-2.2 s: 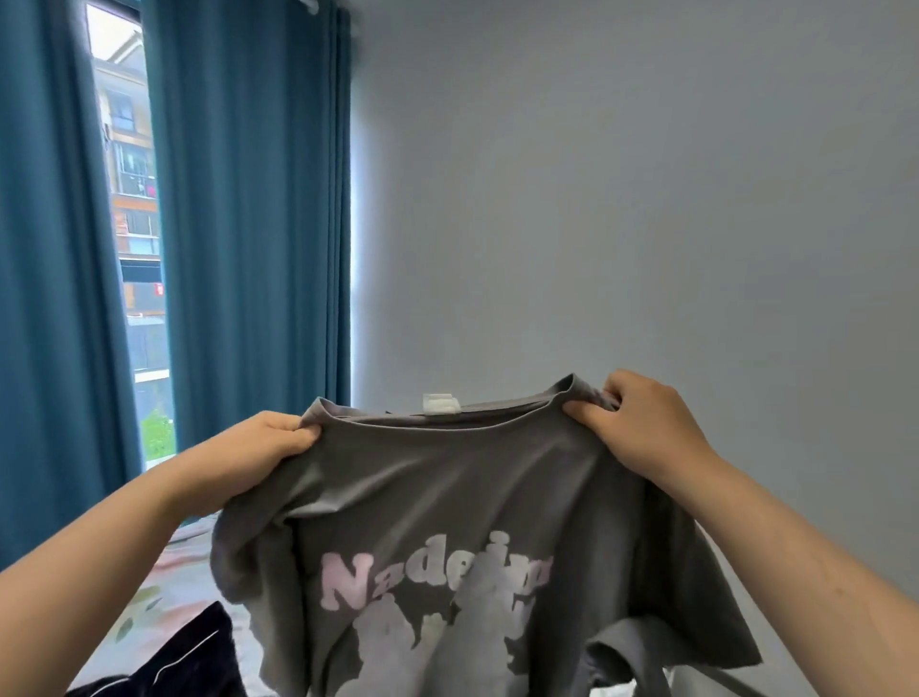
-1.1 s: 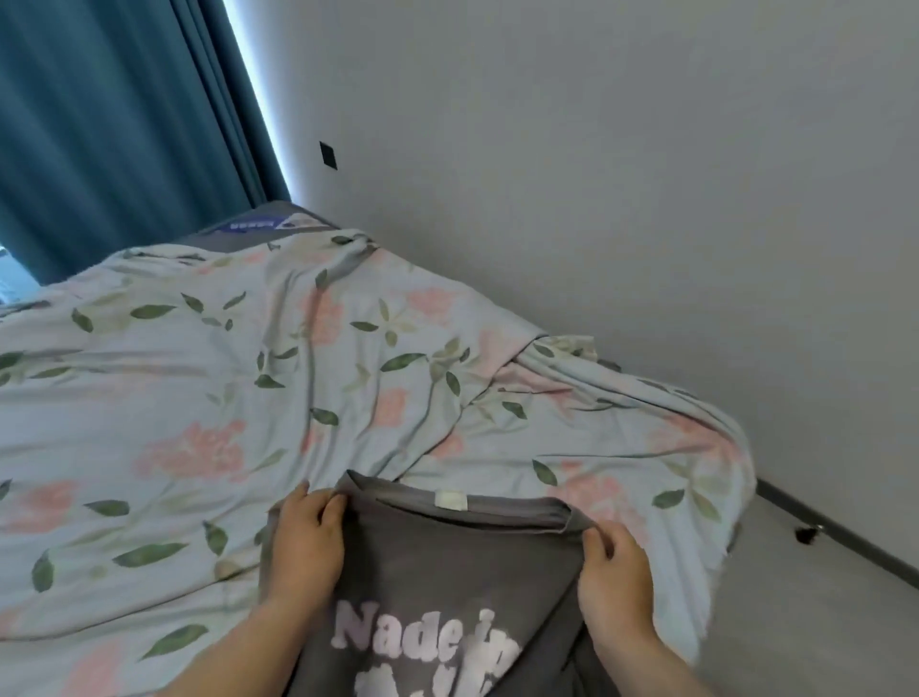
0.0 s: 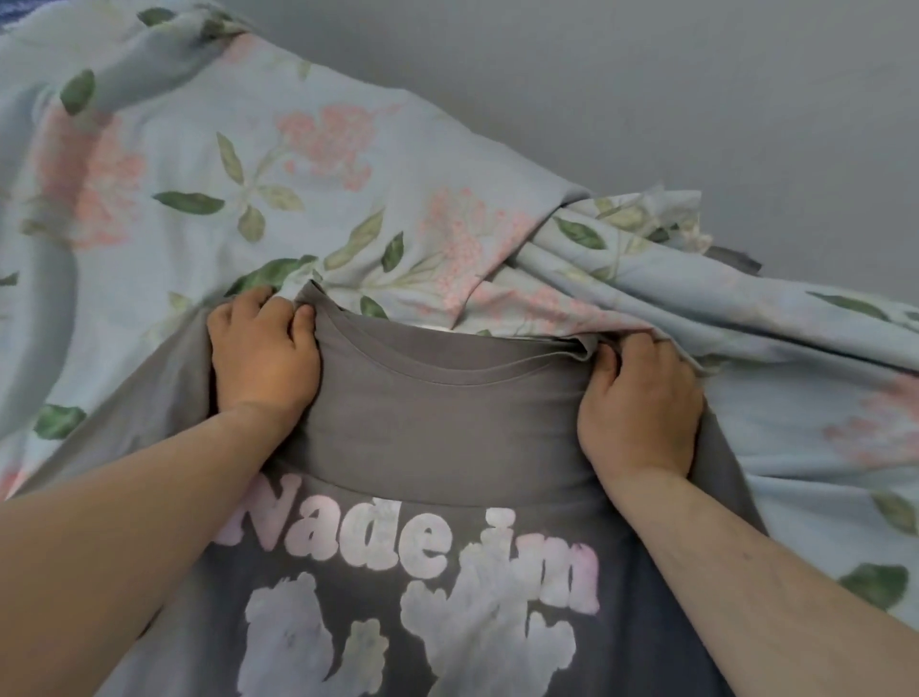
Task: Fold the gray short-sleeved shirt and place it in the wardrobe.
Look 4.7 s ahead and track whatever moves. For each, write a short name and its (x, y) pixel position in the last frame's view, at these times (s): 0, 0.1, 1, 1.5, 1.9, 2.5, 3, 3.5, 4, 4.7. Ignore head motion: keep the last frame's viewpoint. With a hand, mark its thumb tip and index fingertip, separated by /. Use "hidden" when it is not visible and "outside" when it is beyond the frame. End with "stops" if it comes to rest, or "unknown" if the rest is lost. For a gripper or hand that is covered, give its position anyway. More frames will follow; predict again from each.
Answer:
gray printed T-shirt: (424, 575) (422, 574) (408, 614) (455, 608) (453, 581) (443, 576) (453, 584) (432, 574) (361, 600) (343, 682)
left hand: (297, 307)/(290, 324) (297, 308)/(291, 324) (721, 538)/(702, 444) (732, 557)/(665, 436) (755, 578)/(667, 436) (767, 597)/(684, 441) (776, 585)/(680, 440) (805, 581)/(739, 419) (628, 410)/(697, 477) (147, 508)/(112, 471)
right hand: (612, 349)/(623, 358) (610, 349)/(623, 358) outside (914, 619)/outside outside outside outside outside (702, 560)/(687, 461) (250, 523)/(258, 449)

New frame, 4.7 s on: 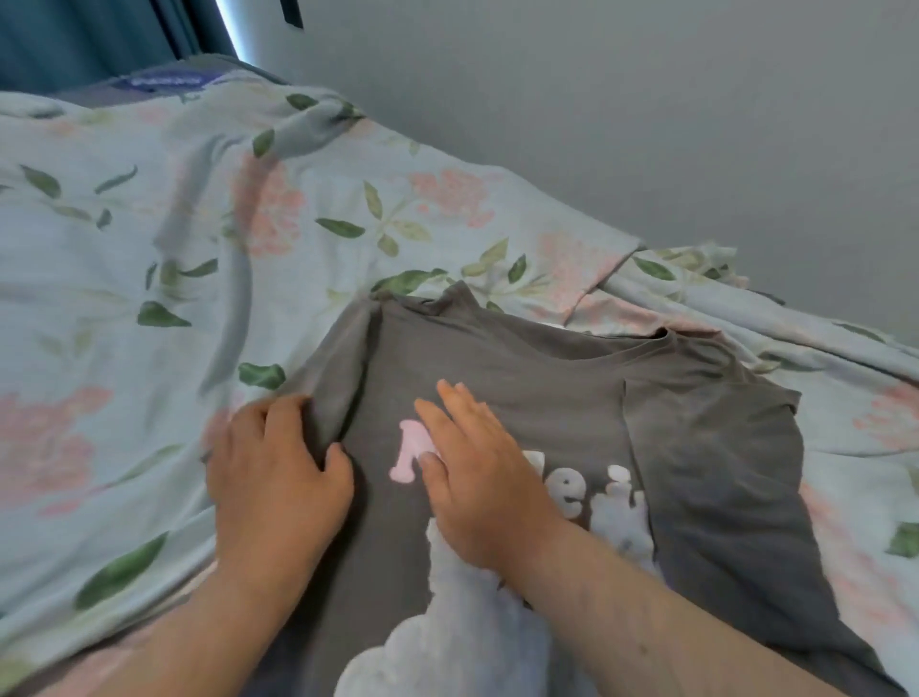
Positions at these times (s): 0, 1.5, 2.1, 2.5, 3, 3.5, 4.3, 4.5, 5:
gray printed T-shirt: (503, 589) (447, 452) (446, 449) (468, 456) (466, 471) (471, 505) (505, 539) stops
left hand: (333, 445)/(305, 413) (174, 349)/(169, 360) (230, 361)/(250, 374) (185, 314)/(215, 337) (234, 335)/(240, 360) (361, 437)/(351, 449) (370, 468)/(353, 445) (381, 376)/(398, 336) (412, 376)/(412, 333)
right hand: (429, 454)/(422, 403) (293, 426)/(369, 366) (301, 428)/(357, 376) (307, 427)/(358, 405) (308, 426)/(350, 392) (359, 365)/(369, 348) (471, 344)/(462, 354) (638, 380)/(618, 327) (671, 414)/(701, 343)

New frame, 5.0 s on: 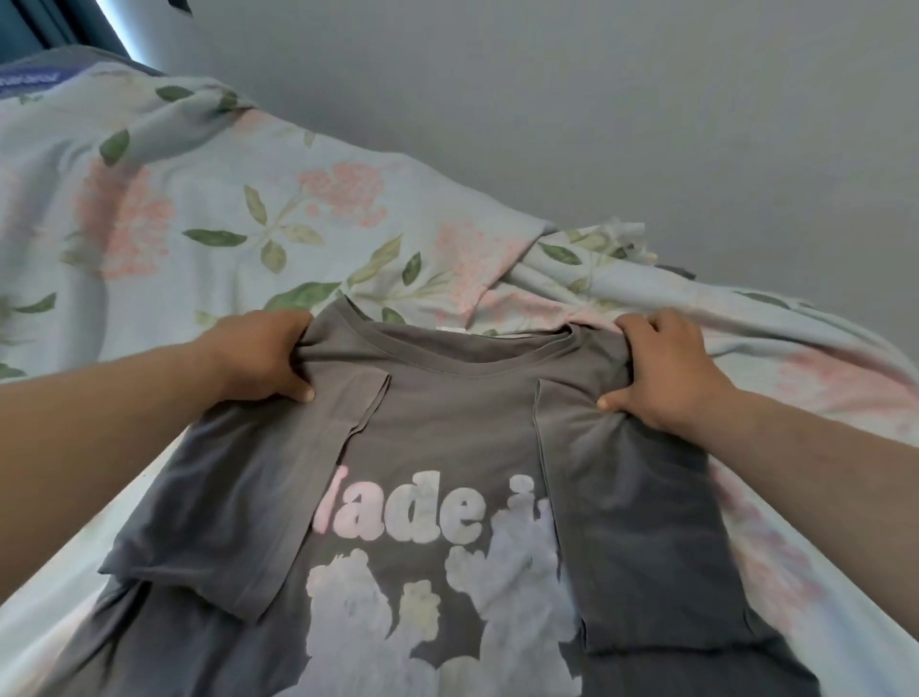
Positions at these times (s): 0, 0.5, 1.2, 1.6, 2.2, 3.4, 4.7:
gray printed T-shirt: (431, 568) (436, 621) outside outside outside outside outside
left hand: (312, 398)/(308, 351) (294, 398)/(272, 400) outside outside outside outside outside
right hand: (593, 407)/(619, 328) (618, 408)/(640, 417) outside outside outside outside outside

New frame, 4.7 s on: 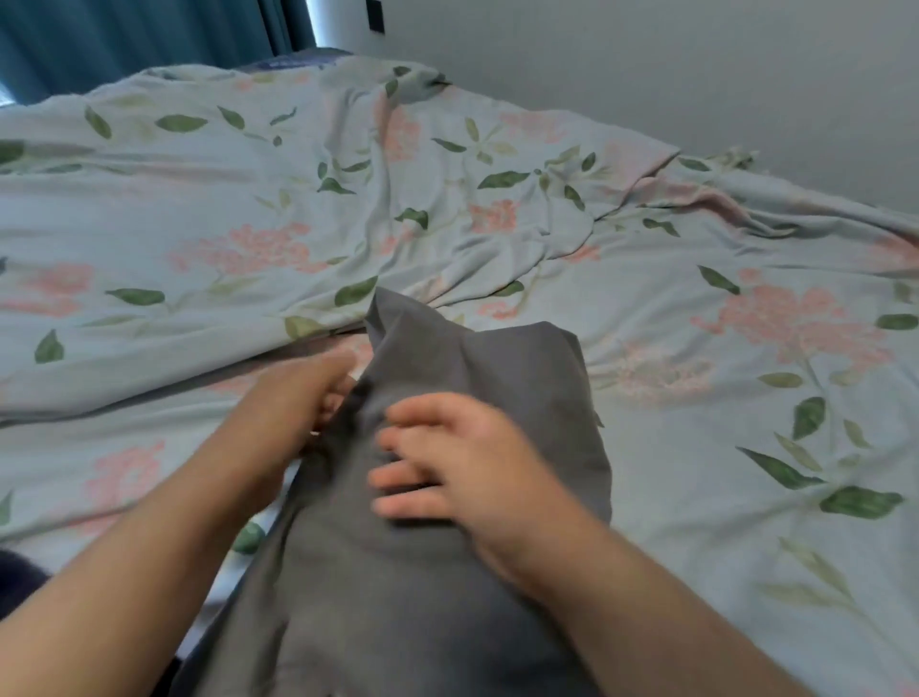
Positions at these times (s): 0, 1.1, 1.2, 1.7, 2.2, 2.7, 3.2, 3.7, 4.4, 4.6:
gray printed T-shirt: (431, 525) (506, 480) (513, 422) (512, 433) (503, 442) (541, 394) (539, 389) (540, 392) (466, 314) hidden
left hand: (357, 349)/(360, 394) (484, 328)/(486, 312) (487, 270)/(488, 258) (442, 356)/(447, 348) (454, 390)/(394, 376) (486, 364)/(470, 353) (470, 355)/(438, 375) (470, 362)/(440, 379) (305, 309)/(268, 313) unknown
right hand: (388, 446)/(376, 423) (605, 329)/(602, 320) (622, 269)/(621, 264) (612, 414)/(618, 371) (603, 398)/(623, 405) (607, 351)/(624, 338) (595, 348)/(605, 350) (593, 354)/(605, 359) (555, 200)/(548, 182) unknown

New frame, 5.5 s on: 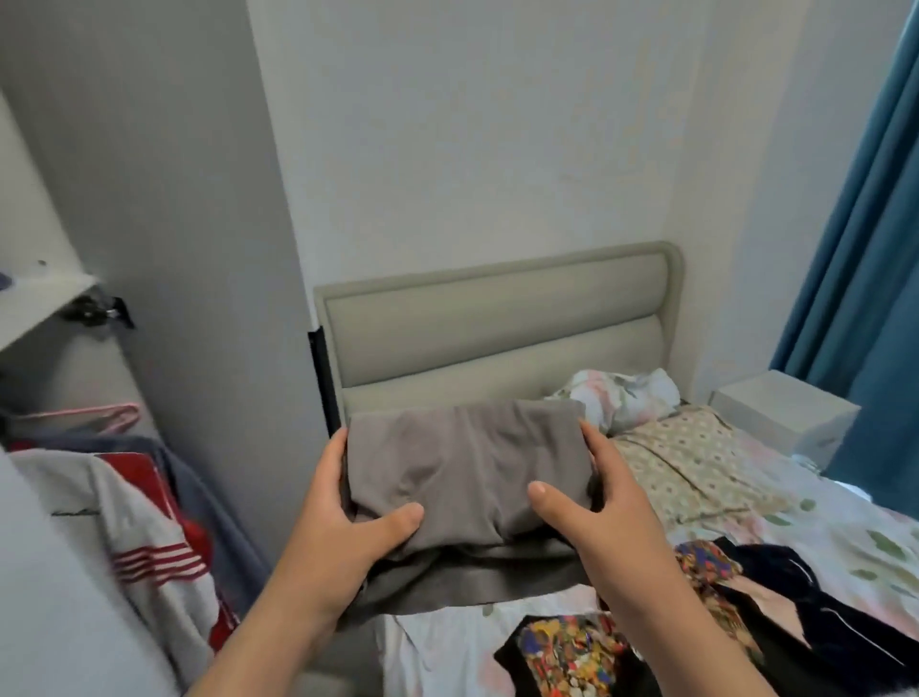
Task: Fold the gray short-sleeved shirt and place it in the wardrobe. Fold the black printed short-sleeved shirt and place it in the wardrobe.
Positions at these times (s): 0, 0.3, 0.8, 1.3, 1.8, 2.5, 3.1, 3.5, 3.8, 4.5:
gray printed T-shirt: (470, 500) (329, 429) (166, 331) (100, 312) (15, 294) outside outside outside outside outside
left hand: (424, 523)/(367, 419) (282, 466)/(189, 360) (76, 330)/outside (107, 297)/outside outside outside outside outside outside (136, 336)/(111, 306)
right hand: (529, 491)/(566, 410) (389, 394)/(418, 331) (232, 290)/(228, 249) (158, 278)/(156, 239) (90, 244)/(88, 213) outside outside outside outside (193, 340)/(185, 302)

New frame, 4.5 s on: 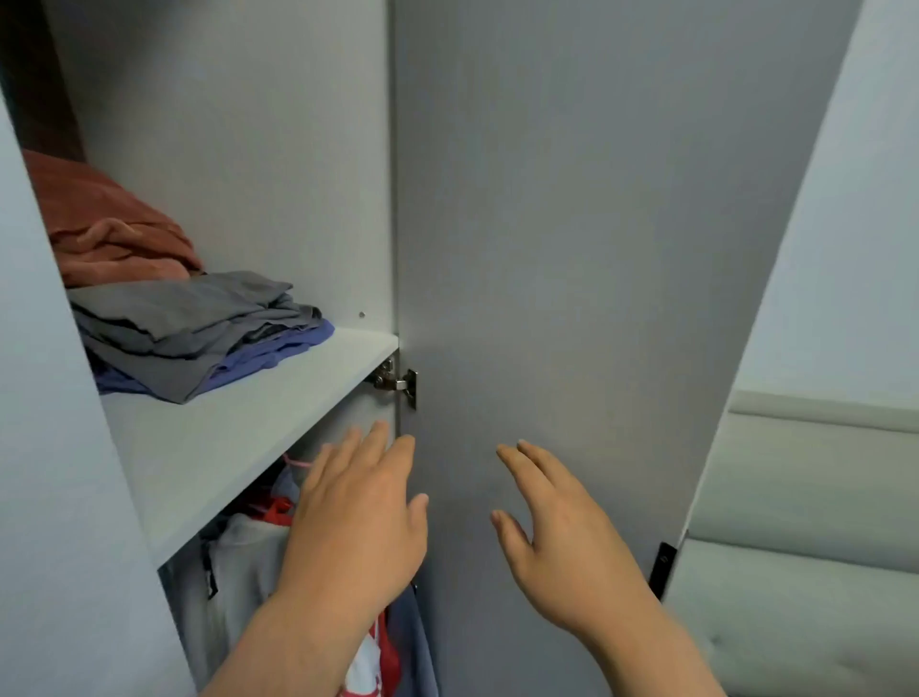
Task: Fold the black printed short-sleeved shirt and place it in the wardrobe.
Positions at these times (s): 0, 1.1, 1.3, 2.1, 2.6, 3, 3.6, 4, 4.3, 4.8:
left hand: (425, 480)/(411, 419) outside outside unknown
right hand: (493, 506)/(497, 434) outside outside unknown

